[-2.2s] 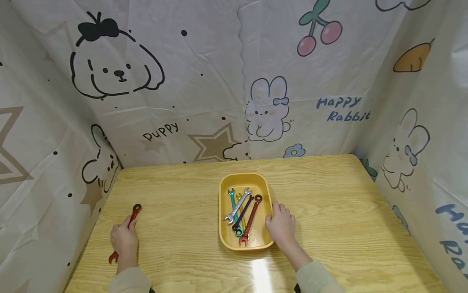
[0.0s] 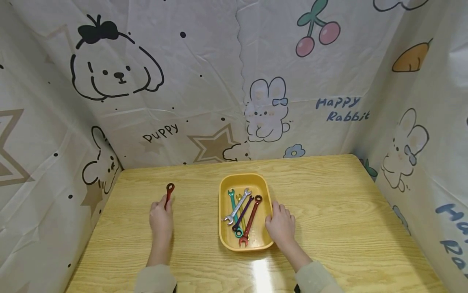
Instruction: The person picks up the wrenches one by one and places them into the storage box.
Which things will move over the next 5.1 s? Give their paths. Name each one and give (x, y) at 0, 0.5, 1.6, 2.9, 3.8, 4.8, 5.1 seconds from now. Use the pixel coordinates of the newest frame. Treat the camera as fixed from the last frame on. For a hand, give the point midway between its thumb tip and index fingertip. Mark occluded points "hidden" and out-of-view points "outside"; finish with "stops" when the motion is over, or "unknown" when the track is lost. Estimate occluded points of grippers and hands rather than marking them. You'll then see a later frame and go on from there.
dark red combination wrench: (164, 212) (180, 206) (208, 201) (238, 208) (248, 213) stops
left hand: (171, 196) (187, 190) (213, 186) (240, 192) (250, 202) (248, 200) (246, 199)

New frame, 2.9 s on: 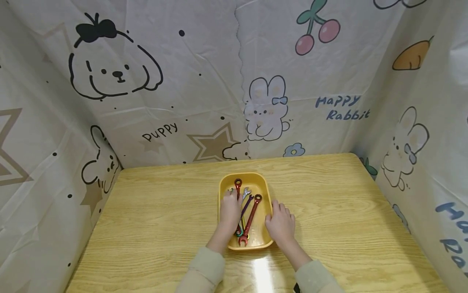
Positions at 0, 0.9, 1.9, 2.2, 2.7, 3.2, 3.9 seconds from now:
dark red combination wrench: (238, 207) (248, 212) (251, 214) (251, 213) (252, 214) stops
left hand: (240, 192) (249, 202) (247, 199) stops

